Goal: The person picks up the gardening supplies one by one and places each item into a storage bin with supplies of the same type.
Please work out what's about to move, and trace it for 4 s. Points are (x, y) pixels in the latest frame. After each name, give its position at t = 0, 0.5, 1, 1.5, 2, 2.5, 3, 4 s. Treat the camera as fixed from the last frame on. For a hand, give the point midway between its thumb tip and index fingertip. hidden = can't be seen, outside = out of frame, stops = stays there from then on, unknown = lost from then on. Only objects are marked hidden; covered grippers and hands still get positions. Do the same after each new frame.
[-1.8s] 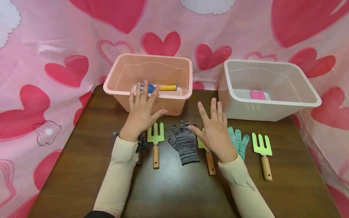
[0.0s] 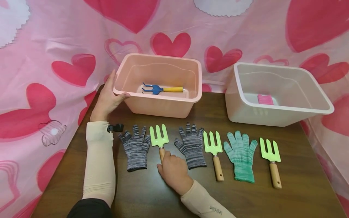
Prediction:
green garden fork with wooden handle: (161, 147) (165, 144) (169, 140) (169, 145) (169, 144) (173, 142) (174, 135) (180, 124)
right hand: (162, 166) (172, 159) (177, 153) (176, 160) (177, 157) (185, 152) (188, 144) (195, 132)

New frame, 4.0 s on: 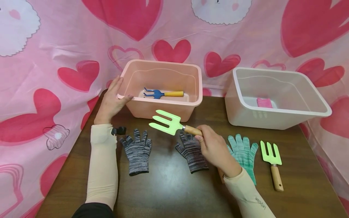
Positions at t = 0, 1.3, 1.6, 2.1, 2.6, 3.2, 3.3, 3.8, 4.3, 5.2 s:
green garden fork with wooden handle: (182, 127) (188, 105) (189, 98) (189, 92) (186, 90) (180, 85) (177, 84) (165, 82) (162, 84) (162, 87)
right hand: (196, 134) (203, 109) (203, 104) (202, 98) (199, 94) (193, 89) (191, 88) (179, 85) (173, 86) (172, 90)

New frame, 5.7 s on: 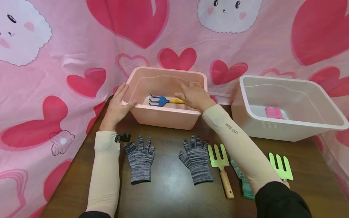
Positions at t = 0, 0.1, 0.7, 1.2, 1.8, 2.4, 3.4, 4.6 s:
green garden fork with wooden handle: (222, 170) (222, 170) (222, 170) (222, 170) (225, 169) (230, 152) (235, 128) (220, 115)
right hand: (175, 88) (175, 86) (203, 105) (219, 174) (229, 184) (238, 161) (244, 138) (228, 121)

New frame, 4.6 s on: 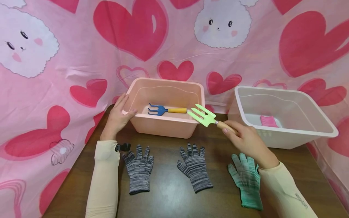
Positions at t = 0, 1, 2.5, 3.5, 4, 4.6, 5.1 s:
green garden fork with wooden handle: (216, 122) (206, 115) (184, 107) (165, 100) (162, 105) hidden hidden
right hand: (224, 128) (213, 120) (192, 113) (171, 105) (169, 109) (167, 110) (174, 96)

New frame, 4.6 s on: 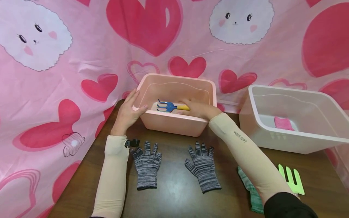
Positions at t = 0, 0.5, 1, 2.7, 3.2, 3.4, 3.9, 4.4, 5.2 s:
green garden fork with wooden handle: (295, 194) (295, 194) (295, 194) hidden hidden hidden (302, 183) (284, 171) (257, 148)
right hand: (177, 108) (185, 94) (200, 102) unknown

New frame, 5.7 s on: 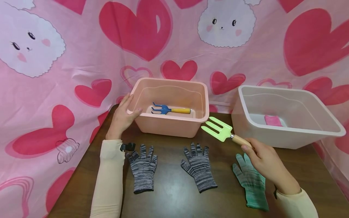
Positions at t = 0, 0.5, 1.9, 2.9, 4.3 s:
green garden fork with wooden handle: (231, 136) (226, 134) (218, 119) (208, 110) (176, 96)
right hand: (244, 147) (239, 143) (226, 128) (212, 114) (178, 97)

